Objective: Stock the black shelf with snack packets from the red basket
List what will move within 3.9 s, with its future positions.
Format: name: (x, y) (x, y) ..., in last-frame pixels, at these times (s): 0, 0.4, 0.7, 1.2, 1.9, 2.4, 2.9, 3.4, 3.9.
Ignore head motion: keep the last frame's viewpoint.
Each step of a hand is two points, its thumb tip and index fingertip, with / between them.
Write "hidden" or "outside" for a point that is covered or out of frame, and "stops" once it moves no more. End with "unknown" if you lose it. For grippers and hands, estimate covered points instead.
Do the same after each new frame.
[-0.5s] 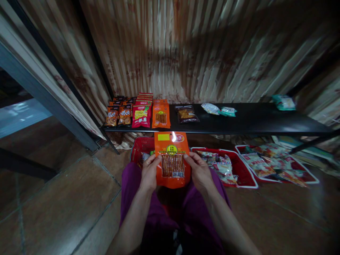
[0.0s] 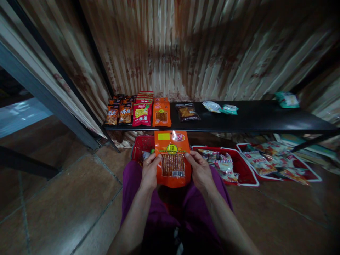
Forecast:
orange packet of snack sticks: (172, 159) (173, 159) (173, 159) (172, 159) (168, 155) (164, 151) (164, 150) (174, 153) (172, 159)
left hand: (163, 155)/(163, 153) (162, 156)/(163, 153) (163, 156)/(164, 154) (164, 155)/(165, 154) (160, 151)/(159, 150) (157, 148)/(155, 147) (165, 153)/(166, 150) (162, 154)/(164, 150) (156, 146)/(157, 146)
right hand: (185, 154)/(187, 154) (186, 153)/(188, 153) (186, 153)/(188, 153) (185, 153)/(187, 153) (180, 155)/(184, 148) (180, 159)/(180, 149) (168, 164)/(168, 151) (180, 160)/(178, 155) (182, 163)/(180, 161)

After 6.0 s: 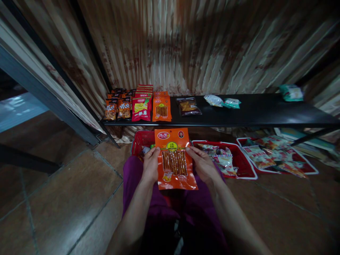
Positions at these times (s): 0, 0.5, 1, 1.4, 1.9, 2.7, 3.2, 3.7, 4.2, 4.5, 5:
orange packet of snack sticks: (174, 158) (175, 156) (180, 148) (179, 146) (170, 138) (174, 140) (170, 140) (163, 140) (159, 143) stops
left hand: (161, 147)/(162, 148) (164, 149)/(163, 148) (171, 159)/(172, 156) (171, 161)/(171, 155) (165, 156)/(163, 149) (167, 157)/(166, 151) (169, 155)/(163, 143) (168, 154)/(165, 145) (155, 149)/(159, 146) (154, 150)/(161, 146) (154, 151)/(162, 147)
right hand: (185, 149)/(184, 148) (184, 149)/(185, 148) (190, 144)/(190, 143) (190, 142)/(192, 142) (180, 157)/(179, 150) (183, 154)/(182, 148) (178, 155)/(177, 147) (169, 162)/(165, 150) (163, 166)/(160, 155) (167, 163)/(164, 153) (167, 163)/(163, 153)

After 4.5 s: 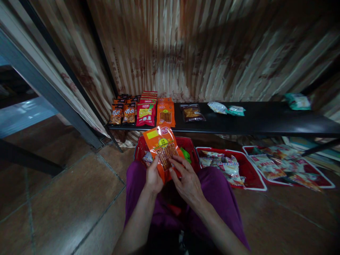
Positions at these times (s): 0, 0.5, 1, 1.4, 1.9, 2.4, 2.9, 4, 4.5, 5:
orange packet of snack sticks: (163, 151) (164, 151) (164, 151) (166, 148) (176, 150) (177, 157) (177, 155) (177, 142) (178, 138) (170, 116)
left hand: (159, 155)/(166, 152) (158, 156)/(167, 152) (158, 155)/(166, 152) (160, 154)/(168, 150) (170, 158)/(174, 153) (170, 165)/(165, 158) (170, 163)/(167, 158) (168, 151)/(167, 145) (168, 145)/(167, 139) (161, 124)/(161, 119)
right hand: (172, 169)/(168, 159) (172, 169)/(168, 159) (171, 168)/(167, 159) (166, 172)/(168, 156) (180, 166)/(178, 155) (183, 163)/(181, 159) (184, 159)/(183, 159) (184, 146)/(182, 144) (186, 140)/(183, 139) (176, 118)/(174, 118)

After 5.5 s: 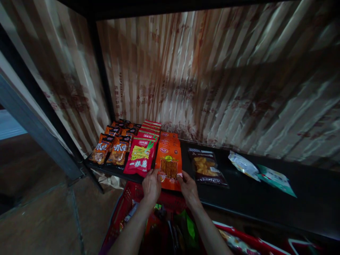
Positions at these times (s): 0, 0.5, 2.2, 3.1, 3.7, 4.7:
orange packet of snack sticks: (169, 167) (168, 165) (168, 163) (168, 161) stops
left hand: (157, 176)/(160, 170) (156, 174)/(160, 169) (174, 178)/(173, 166) (176, 178)/(173, 165) (176, 178)/(173, 164) (174, 174)/(173, 162)
right hand: (177, 174)/(175, 171) (176, 173)/(181, 166) (182, 141)/(181, 140) (175, 140)/(176, 140) (175, 146)/(176, 142) (175, 143)/(175, 141)

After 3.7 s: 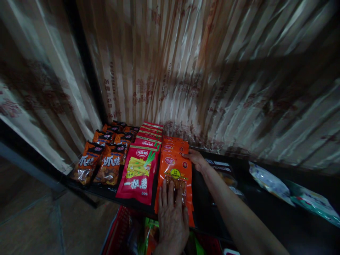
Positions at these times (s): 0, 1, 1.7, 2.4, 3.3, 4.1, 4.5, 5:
orange packet of snack sticks: (176, 183) (175, 179) (175, 179) (175, 180) (174, 178) (163, 179) stops
left hand: (187, 206)/(183, 186) (183, 199)/(182, 183) (182, 199)/(180, 183) (185, 204)/(180, 184) (186, 211)/(177, 186) (120, 188)/(121, 171) (89, 185)/(77, 177) (89, 183)/(85, 174)
right hand: (180, 155)/(181, 151) (181, 152)/(181, 148) (173, 150)/(170, 144) (159, 159)/(160, 153) (160, 159)/(162, 151) (135, 160)/(133, 148) (97, 155)/(98, 149) (94, 147)/(96, 147)

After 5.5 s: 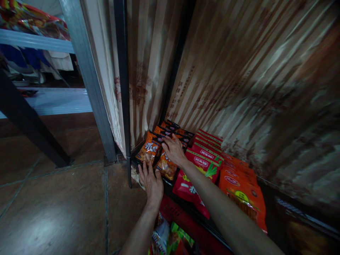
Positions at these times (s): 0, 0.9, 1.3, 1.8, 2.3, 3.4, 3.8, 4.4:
left hand: (155, 171)/(151, 161) (159, 173)/(155, 164) (167, 183)/(170, 171) (169, 183)/(171, 170) (168, 183)/(170, 170) (186, 192)/(186, 179) (186, 191)/(186, 176) (186, 190)/(189, 179)
right hand: (163, 143)/(162, 139) (173, 164)/(169, 154) (178, 144)/(176, 144) (180, 144)/(177, 144) (180, 145)/(178, 145) (203, 197)/(205, 187) (199, 195)/(202, 186) (199, 194)/(201, 183)

